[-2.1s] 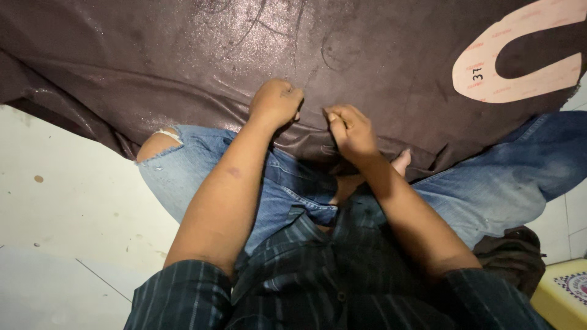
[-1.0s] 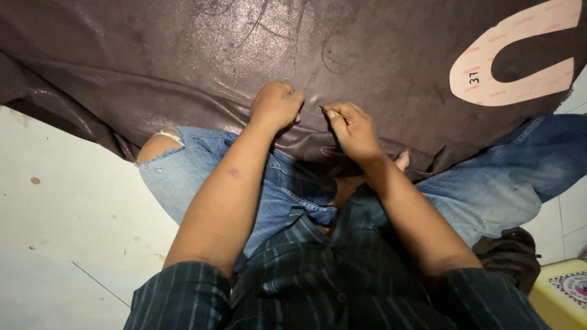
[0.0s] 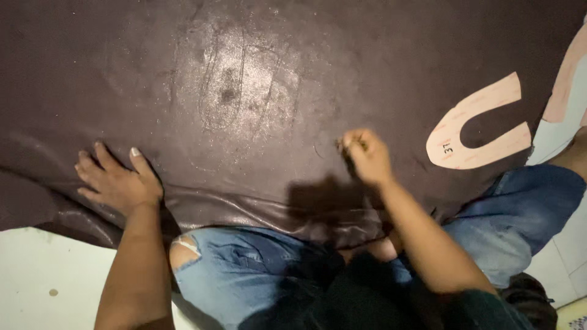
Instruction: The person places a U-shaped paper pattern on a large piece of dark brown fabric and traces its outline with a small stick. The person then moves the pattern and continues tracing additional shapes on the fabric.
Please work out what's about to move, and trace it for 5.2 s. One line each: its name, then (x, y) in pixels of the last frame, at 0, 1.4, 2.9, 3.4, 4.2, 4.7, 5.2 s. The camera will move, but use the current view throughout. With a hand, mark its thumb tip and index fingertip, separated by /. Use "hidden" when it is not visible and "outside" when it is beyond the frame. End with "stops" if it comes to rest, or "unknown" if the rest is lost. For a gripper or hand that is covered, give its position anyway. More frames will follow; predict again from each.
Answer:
thin yellowish marking stick: (351, 142) (361, 31) (230, 158) (229, 156) (226, 160) (228, 160) (246, 66)
right hand: (348, 140)/(347, 140) (354, 27)/(356, 27) (222, 160)/(225, 158) (223, 160)/(224, 158) (220, 161)/(220, 159) (221, 162)/(222, 160) (238, 70)/(238, 67)

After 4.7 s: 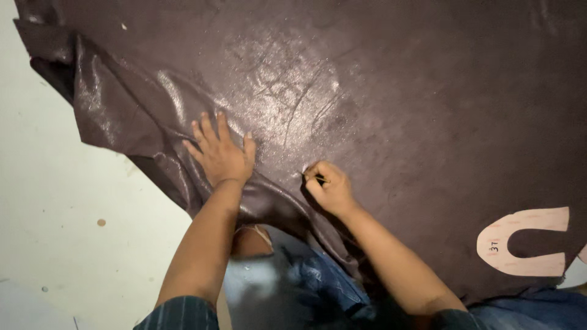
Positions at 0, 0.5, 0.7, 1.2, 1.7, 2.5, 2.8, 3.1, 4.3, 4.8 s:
thin yellowish marking stick: (316, 178) (364, 110) (396, 60) (391, 40) (390, 42) (390, 36) (393, 37) (382, 48) (231, 89) (224, 96)
right hand: (309, 177)/(311, 176) (356, 109)/(356, 107) (389, 52)/(391, 53) (384, 35)/(386, 36) (382, 38)/(383, 40) (383, 35)/(384, 36) (385, 36)/(387, 35) (374, 45)/(377, 43) (221, 91)/(225, 90) (219, 94)/(221, 94)

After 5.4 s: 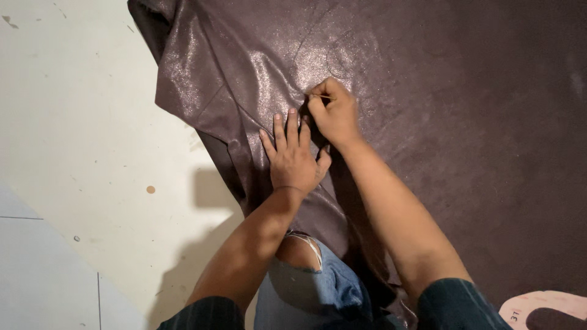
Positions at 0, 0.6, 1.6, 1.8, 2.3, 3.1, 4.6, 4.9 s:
thin yellowish marking stick: (320, 95) (320, 93) (490, 241) (497, 206) (484, 49) (463, 79) (444, 17) (446, 6)
left hand: (324, 149)/(302, 117) (325, 150)/(302, 118) (321, 162)/(310, 122) (315, 160)/(306, 123) (299, 173)/(293, 138) (204, 24)/(162, 45) outside/(178, 17) outside/(184, 26)
right hand: (313, 94)/(315, 95) (313, 92)/(315, 92) (493, 235)/(481, 238) (507, 208)/(498, 194) (477, 55)/(485, 49) (456, 83)/(465, 73) (442, 12)/(438, 10) outside

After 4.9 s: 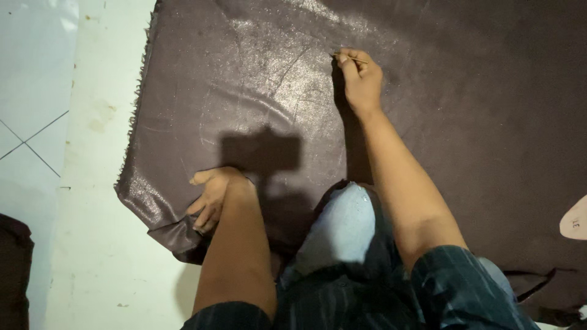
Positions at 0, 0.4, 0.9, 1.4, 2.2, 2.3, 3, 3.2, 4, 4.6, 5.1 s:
thin yellowish marking stick: (349, 58) (347, 57) (351, 55) (344, 53) (358, 143) (368, 144) (244, 177) (236, 178) (231, 180) (228, 181) (227, 183)
left hand: (191, 183)/(187, 217) (191, 183)/(188, 216) (194, 181)/(192, 213) (191, 183)/(199, 213) (189, 158)/(151, 153) (174, 170)/(142, 152) (178, 180)/(148, 157) (181, 180)/(149, 156) (181, 181)/(148, 156) (183, 179)/(149, 156) (182, 175)/(147, 157)
right hand: (343, 54)/(340, 49) (342, 53)/(339, 49) (340, 52)/(337, 48) (336, 52)/(334, 49) (352, 143)/(348, 139) (358, 145)/(355, 139) (240, 182)/(240, 179) (233, 182)/(232, 179) (226, 183)/(226, 180) (223, 184)/(224, 182) (223, 185)/(222, 183)

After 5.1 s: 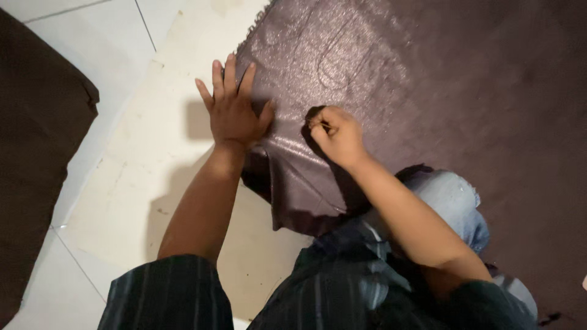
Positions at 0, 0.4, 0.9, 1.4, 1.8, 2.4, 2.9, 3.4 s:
thin yellowish marking stick: (322, 124) (356, 78) outside outside outside outside outside hidden
left hand: (273, 100)/(250, 66) (271, 106)/(250, 68) (271, 110)/(251, 72) (270, 110)/(251, 72) (270, 112)/(251, 73) (270, 110)/(250, 73) stops
right hand: (316, 125)/(317, 122) (346, 80)/(344, 79) outside outside outside outside outside (360, 39)/(357, 15)

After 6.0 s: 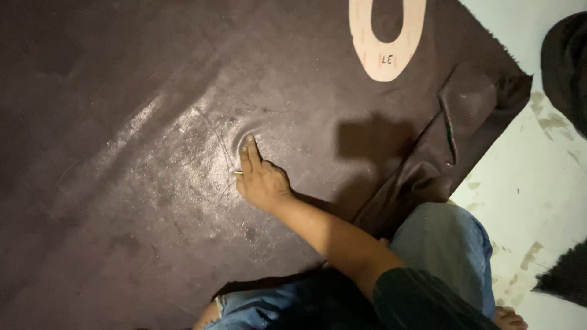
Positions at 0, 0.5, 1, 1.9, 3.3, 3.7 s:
thin yellowish marking stick: (239, 172) hidden hidden hidden (74, 294) (78, 294)
right hand: (238, 173)/(247, 146) (254, 145)/(257, 144) (296, 86)/(312, 61) (228, 101)/(225, 84) (112, 308)/(56, 291) (113, 309)/(67, 288)

